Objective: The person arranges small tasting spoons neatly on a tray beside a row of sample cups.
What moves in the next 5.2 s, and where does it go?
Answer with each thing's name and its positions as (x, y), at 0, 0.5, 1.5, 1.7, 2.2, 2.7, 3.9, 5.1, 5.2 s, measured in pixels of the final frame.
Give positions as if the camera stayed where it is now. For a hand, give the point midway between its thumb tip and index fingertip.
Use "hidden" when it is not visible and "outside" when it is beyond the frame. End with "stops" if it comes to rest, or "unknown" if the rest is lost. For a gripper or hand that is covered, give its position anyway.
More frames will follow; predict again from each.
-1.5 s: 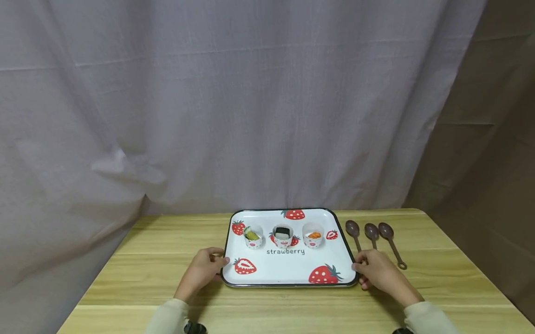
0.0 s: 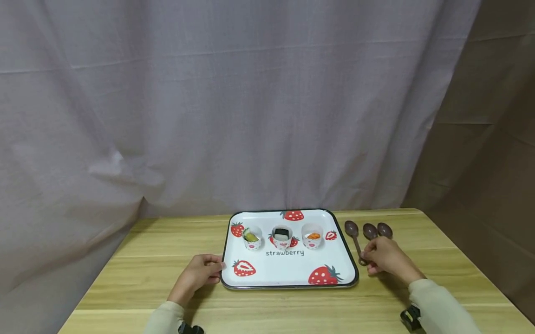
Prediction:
brown plastic spoon: (354, 233) (352, 233) (352, 231) (355, 229) (352, 225) (347, 223) (324, 221) (297, 215) (295, 216)
right hand: (372, 254) (369, 258) (367, 251) (368, 249) (363, 247) (358, 246) (337, 246) (306, 243) (304, 243)

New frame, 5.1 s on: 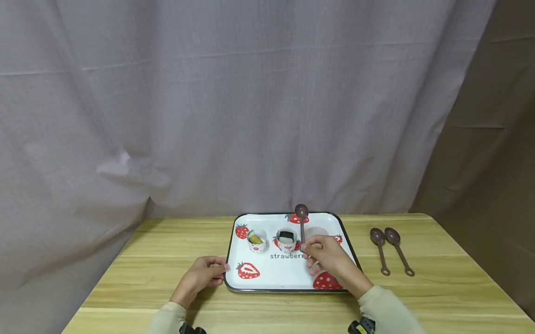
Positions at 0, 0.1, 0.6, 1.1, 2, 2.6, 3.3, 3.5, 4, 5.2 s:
brown plastic spoon: (302, 218) (300, 218) (286, 220) (275, 224) (268, 234) stops
right hand: (311, 247) (309, 247) (297, 245) (287, 249) (280, 251) (280, 256) (282, 259) (283, 260) (287, 257) (325, 251)

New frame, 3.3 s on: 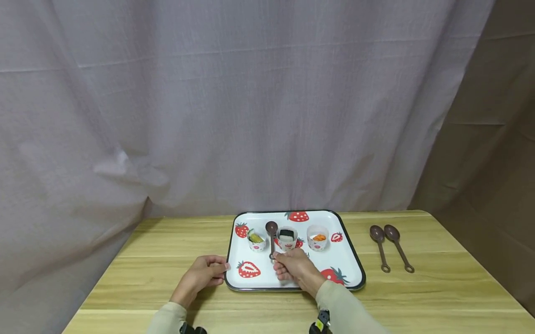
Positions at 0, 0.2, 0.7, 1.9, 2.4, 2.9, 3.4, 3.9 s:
right hand: (282, 258) (283, 259) (288, 255) (326, 249) (343, 248) (359, 249) (375, 250) (385, 256)

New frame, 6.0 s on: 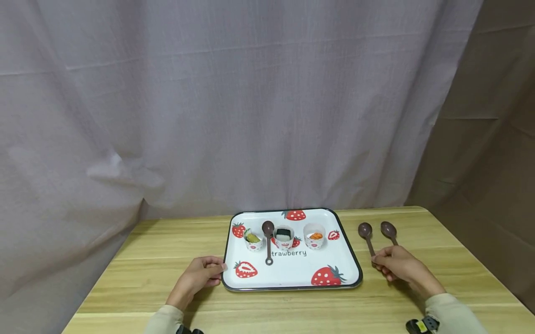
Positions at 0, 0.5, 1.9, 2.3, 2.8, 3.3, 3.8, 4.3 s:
brown plastic spoon: (367, 237) (367, 236) (356, 219) (348, 219) (341, 215) (337, 213) (331, 212) (321, 213)
right hand: (381, 260) (379, 259) (362, 246) (356, 244) (349, 241) (345, 240) (339, 240) (334, 241)

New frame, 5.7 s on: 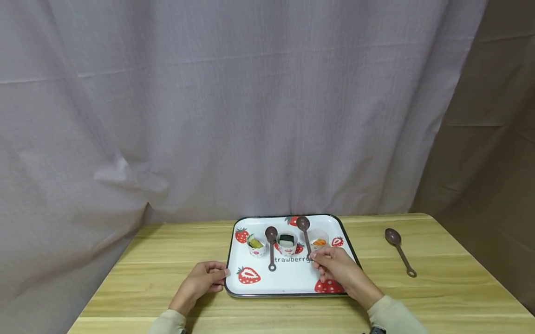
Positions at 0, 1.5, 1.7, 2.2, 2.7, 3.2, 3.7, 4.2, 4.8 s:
brown plastic spoon: (304, 229) (304, 238) stops
right hand: (318, 256) (318, 259) (320, 259) (317, 261) (320, 269) (320, 270) (320, 269) (325, 267) (346, 255)

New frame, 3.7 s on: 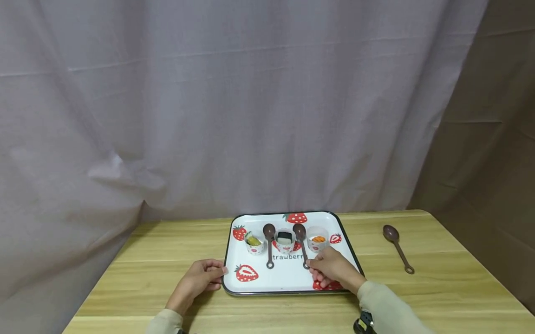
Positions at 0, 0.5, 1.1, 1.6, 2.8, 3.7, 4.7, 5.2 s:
right hand: (318, 267) (324, 264) (345, 253) (377, 247) (412, 257) (415, 265) unknown

